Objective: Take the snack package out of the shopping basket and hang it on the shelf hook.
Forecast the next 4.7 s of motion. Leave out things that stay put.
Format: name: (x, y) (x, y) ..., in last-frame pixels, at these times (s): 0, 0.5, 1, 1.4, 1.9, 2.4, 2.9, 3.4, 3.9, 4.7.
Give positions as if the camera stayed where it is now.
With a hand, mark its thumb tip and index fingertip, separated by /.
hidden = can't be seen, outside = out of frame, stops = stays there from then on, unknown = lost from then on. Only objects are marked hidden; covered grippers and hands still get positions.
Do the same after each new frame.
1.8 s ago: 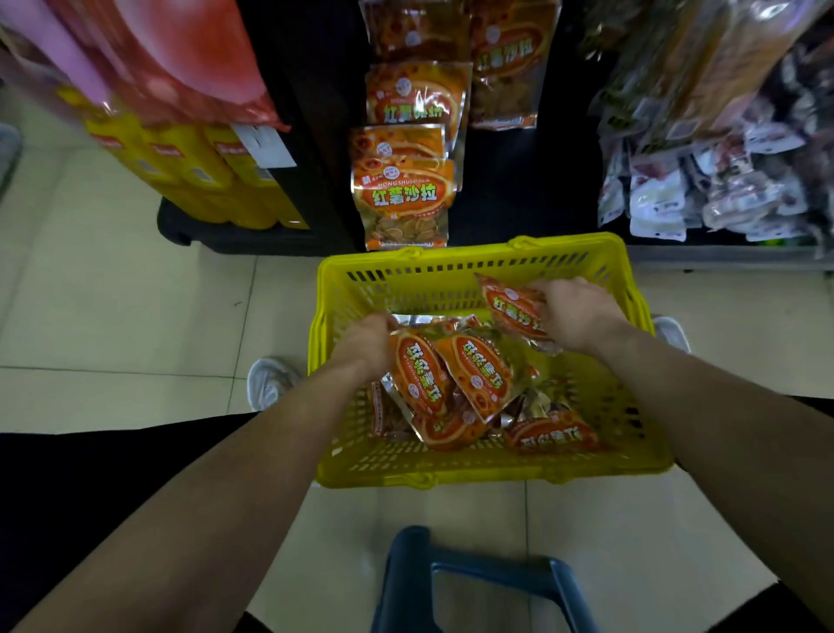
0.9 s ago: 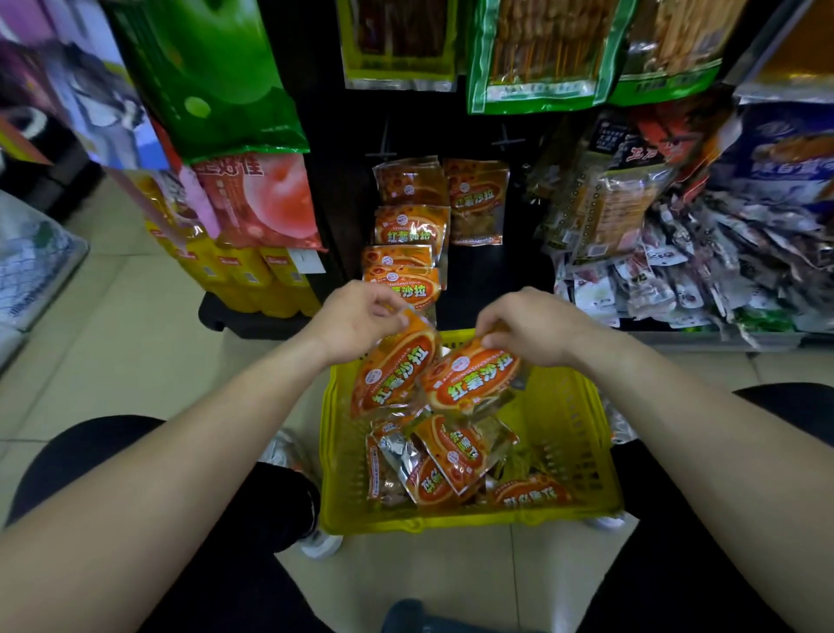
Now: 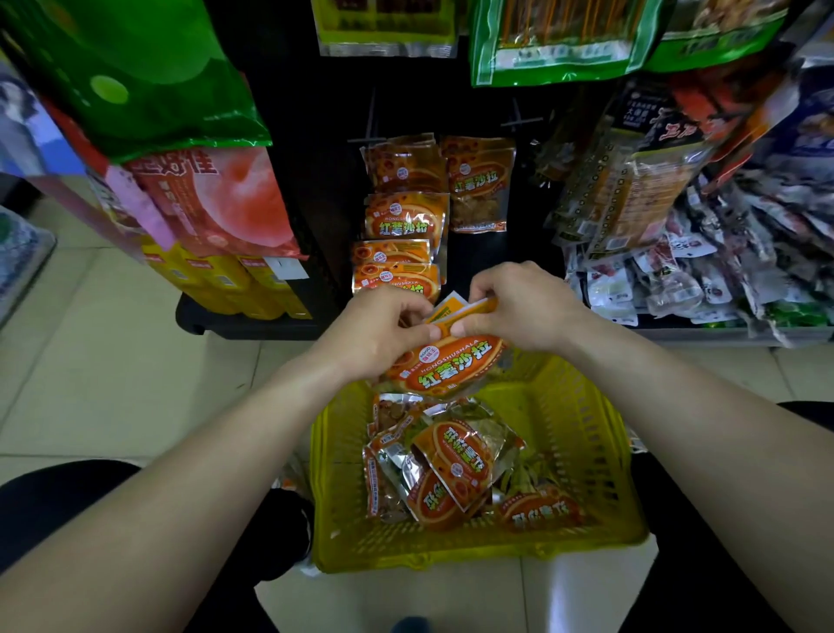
orange snack packet: (451, 362) (430, 352) (453, 351) (476, 364) (446, 335) (450, 336) (453, 339) (457, 337) (487, 323) (501, 242)
left hand: (444, 331)/(443, 332) (438, 328)/(445, 318) (458, 345)/(461, 310) (438, 319)/(425, 282) (413, 290)/(406, 294) (406, 285)/(403, 286) (406, 288)/(401, 294) (417, 287)/(410, 299) (446, 287)/(447, 286) (490, 284)/(485, 267)
right hand: (449, 329)/(483, 316) (450, 298)/(462, 324) (462, 304)/(460, 330) (454, 320)/(462, 330) (475, 320)/(481, 299) (479, 297)/(484, 301) (479, 298)/(484, 303) (484, 303)/(491, 307) (514, 297)/(516, 296) (516, 201)/(515, 188)

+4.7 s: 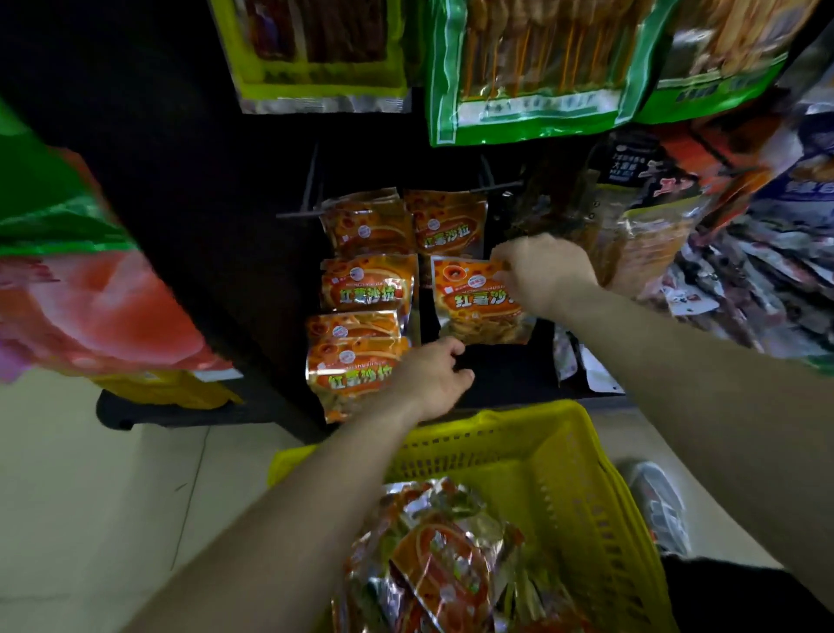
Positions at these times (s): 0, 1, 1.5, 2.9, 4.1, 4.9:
orange snack packet: (480, 300) (459, 254) (461, 261) stops
orange snack packet: (446, 568) (446, 568) (446, 568) (443, 551) (467, 506) (504, 431)
orange snack packet: (399, 611) (399, 611) (399, 611) (399, 611) (431, 563) (379, 570)
left hand: (472, 367)/(464, 342) (467, 306)/(452, 270) (444, 361)/(431, 324) (360, 519)/(367, 494) (415, 604)/(413, 564) (321, 529)/(320, 525)
right hand: (495, 267)/(492, 251) (479, 260)/(483, 221) (509, 336)/(503, 297) (428, 611)/(452, 535) (488, 540)/(490, 525) (544, 451)/(566, 461)

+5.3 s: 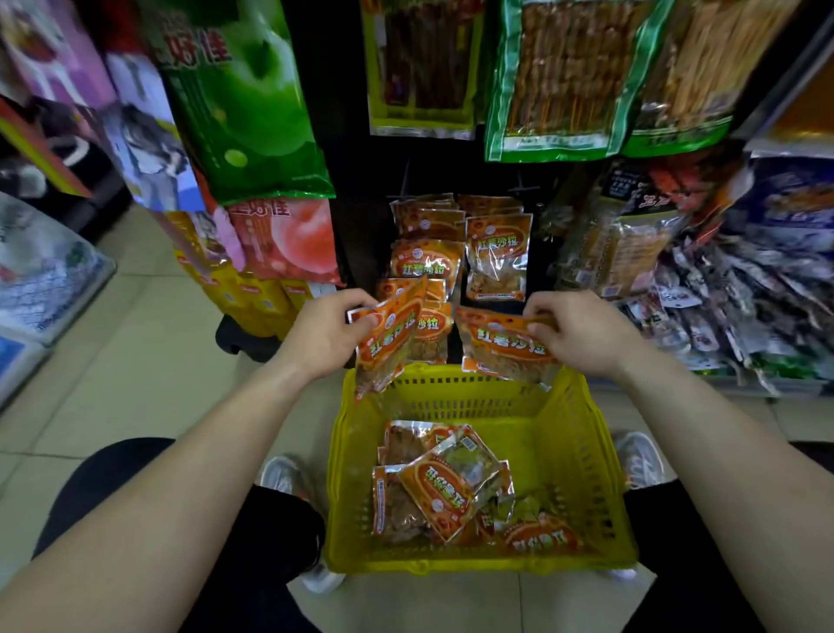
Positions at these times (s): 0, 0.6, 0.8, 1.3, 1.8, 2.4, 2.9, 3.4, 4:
orange snack packet: (506, 346) (477, 348) (478, 347) (471, 353) (466, 351) (463, 362) (487, 310) (514, 281) (495, 268)
orange snack packet: (388, 339) (421, 359) (422, 360) hidden hidden hidden hidden hidden hidden
left hand: (378, 315)/(380, 317) (430, 306)/(442, 315) (436, 298)/(444, 316) (444, 313)/(444, 305) (443, 311)/(445, 302) (450, 315)/(454, 310) (439, 299)/(432, 278) (480, 314)/(480, 305) (509, 320)/(505, 293)
right hand: (530, 327)/(529, 328) (495, 314)/(492, 312) (494, 308)/(495, 305) (493, 314)/(499, 296) (490, 314)/(497, 305) (470, 335)/(472, 327) (502, 275)/(495, 263) (526, 257)/(521, 245) (499, 243)/(494, 232)

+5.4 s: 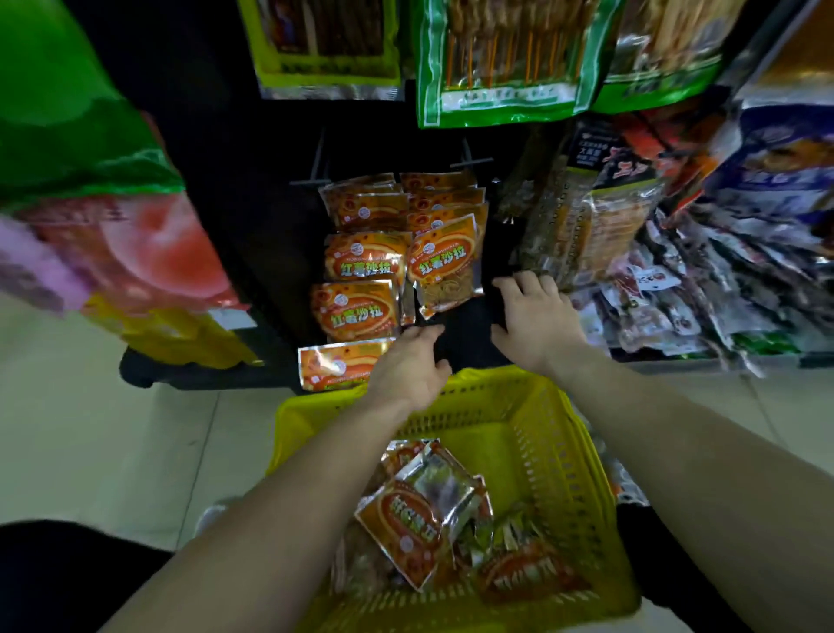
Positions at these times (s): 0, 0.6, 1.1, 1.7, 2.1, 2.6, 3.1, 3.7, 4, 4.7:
orange snack packet: (417, 513) (417, 513) (417, 513) (417, 513) (417, 513) (417, 513) (442, 490) (490, 443) (485, 434) (510, 402)
orange snack packet: (362, 564) (362, 564) (362, 564) (362, 564) (362, 564) (362, 564) (362, 564) (408, 533) (414, 534) (365, 423)
orange snack packet: (344, 364) (344, 364) (357, 327) (352, 337) stops
left hand: (445, 358)/(438, 321) (349, 417)/(342, 384) (357, 363)/(350, 331) (355, 375)/(350, 338) (361, 433)/(359, 405) (384, 500)/(370, 483) (401, 478)/(404, 480) (405, 524)/(401, 481) (429, 519)/(419, 506) (349, 394)/(336, 415)
right hand: (494, 325)/(500, 280) (415, 425)/(404, 390) (377, 361)/(376, 335) (384, 369)/(383, 344) (430, 405)/(428, 382) (439, 501)/(444, 489) (409, 536)/(422, 508) (504, 445)/(504, 436) (499, 432)/(498, 426) (528, 390)/(510, 394)

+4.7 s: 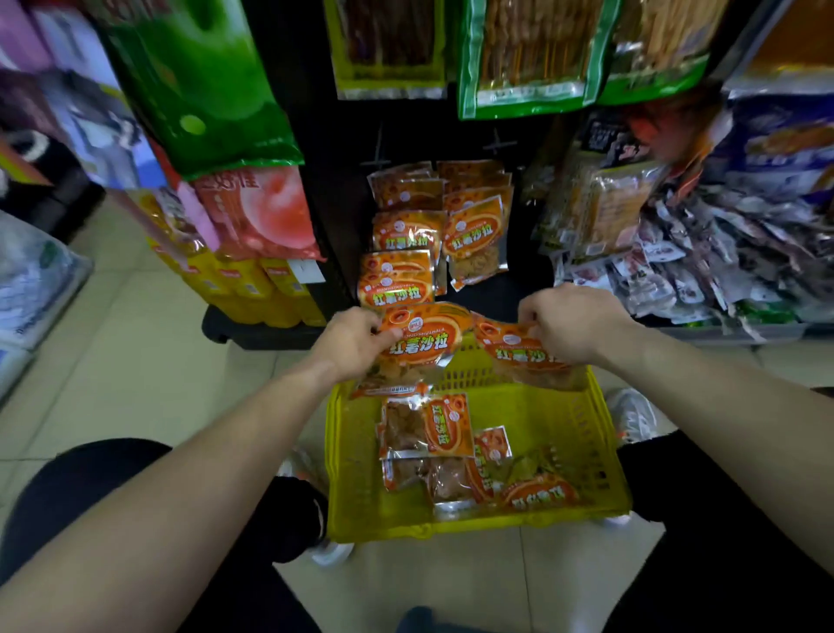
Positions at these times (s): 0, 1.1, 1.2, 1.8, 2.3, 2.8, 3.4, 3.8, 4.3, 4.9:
orange snack packet: (528, 352) (443, 255) (442, 252) (444, 251) hidden hidden hidden hidden hidden hidden
orange snack packet: (414, 347) (463, 310) (461, 309) (454, 312) (457, 311) (455, 313) (485, 261) (492, 259) (473, 255) (472, 251)
left hand: (401, 329)/(391, 346) (445, 287)/(443, 266) (440, 281)/(436, 258) (435, 268)/(434, 257) (429, 259)/(430, 260) (428, 258)/(430, 263) (416, 252)/(418, 246) (449, 286)/(452, 279) (493, 291)/(488, 264) (486, 288)/(480, 259)
right hand: (540, 326)/(525, 328) (472, 266)/(484, 259) (470, 266)/(484, 257) (473, 269)/(484, 260) (475, 266)/(485, 262) (472, 268)/(482, 265) (497, 229)/(494, 216) (499, 234)/(498, 226) (481, 228)/(478, 221) (490, 235)/(493, 195)

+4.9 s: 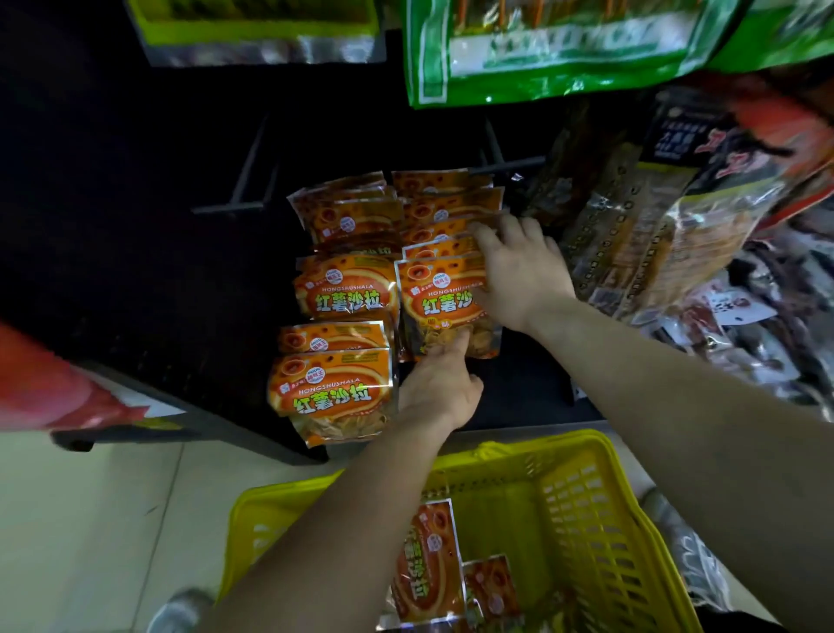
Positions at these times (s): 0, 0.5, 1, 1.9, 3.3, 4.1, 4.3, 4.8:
orange snack packet: (422, 565) (422, 565) (422, 565) (424, 587) (385, 616) (380, 608) (375, 581) outside
left hand: (473, 370)/(461, 320) (426, 494)/(414, 427) (381, 609)/(369, 560) (426, 555)/(396, 489) (371, 552)/(371, 554) (369, 557)/(370, 550) (341, 565)/(344, 569) outside
right hand: (477, 290)/(478, 226) (514, 426)/(526, 348) (493, 598)/(495, 543) (451, 565)/(442, 562) outside/(454, 611) (473, 577)/(470, 567) (485, 615)/(481, 600) outside

